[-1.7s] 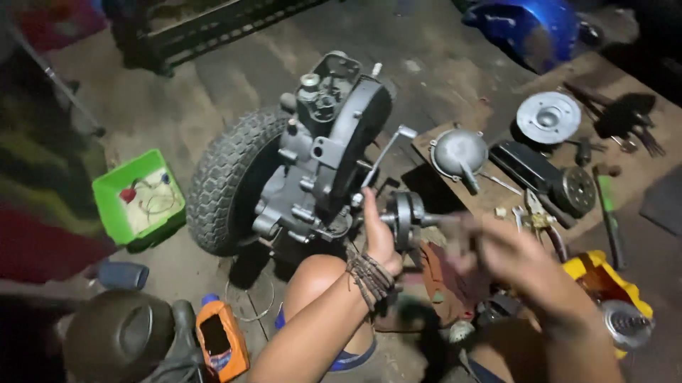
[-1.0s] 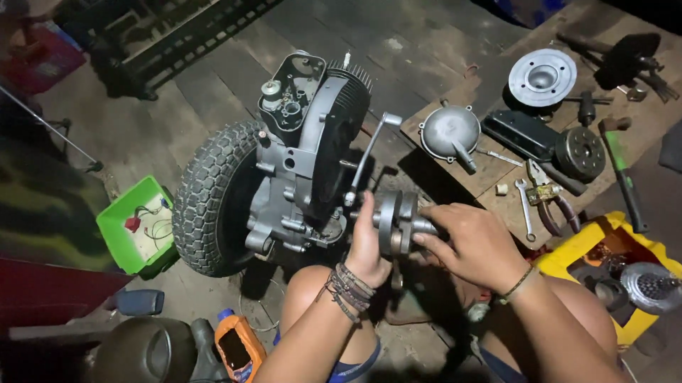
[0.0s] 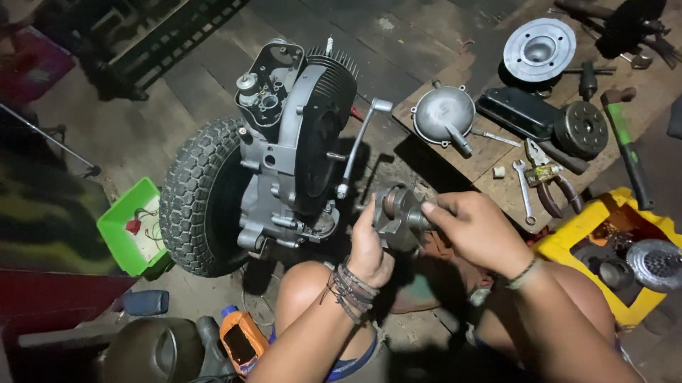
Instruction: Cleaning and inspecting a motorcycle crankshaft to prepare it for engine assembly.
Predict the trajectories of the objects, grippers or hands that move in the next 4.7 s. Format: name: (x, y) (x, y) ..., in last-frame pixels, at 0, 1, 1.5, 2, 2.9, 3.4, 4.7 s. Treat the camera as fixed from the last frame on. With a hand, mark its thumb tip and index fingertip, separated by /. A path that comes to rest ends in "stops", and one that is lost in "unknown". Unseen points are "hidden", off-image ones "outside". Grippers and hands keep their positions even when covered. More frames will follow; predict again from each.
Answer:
steel crankshaft with connecting rod: (400, 217) (375, 202) (384, 187) (398, 184) (396, 191) (398, 197) (402, 197)
small yellow-labelled bottle: (543, 172) (543, 172) (543, 172) (528, 169) (474, 134) (412, 171) (431, 159)
left hand: (367, 185)/(396, 199) (343, 184)/(376, 189) (357, 170)/(390, 177) (373, 168)/(399, 175) (373, 174)/(398, 185) (380, 169)/(395, 182) (387, 172)/(400, 188)
right hand: (424, 211)/(442, 239) (434, 182)/(438, 180) (521, 136)/(539, 101) (523, 175)/(552, 179) (485, 141)/(483, 131) (414, 180)/(418, 169) (431, 169)/(436, 159)

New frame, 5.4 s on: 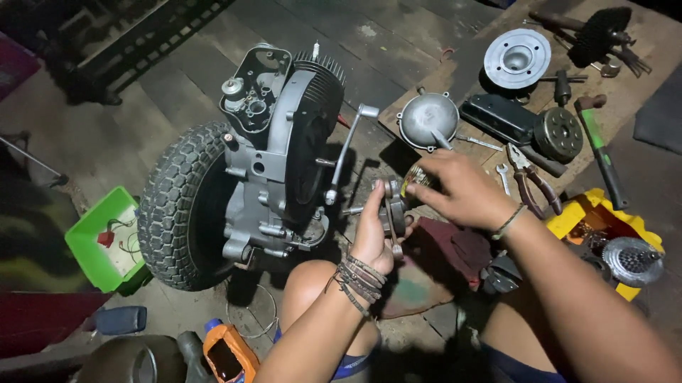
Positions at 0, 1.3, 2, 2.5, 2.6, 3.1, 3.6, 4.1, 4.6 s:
small yellow-labelled bottle: (417, 178) (454, 152) (433, 169) (426, 174) (418, 182) (507, 151) (517, 177) (513, 186) (517, 186)
right hand: (418, 186)/(419, 178) (448, 163)/(454, 158) (428, 181)/(437, 171) (426, 181)/(427, 176) (419, 188)/(420, 182) (524, 156)/(511, 147) (520, 184)/(525, 179) (525, 181)/(533, 184) (525, 188)/(536, 190)

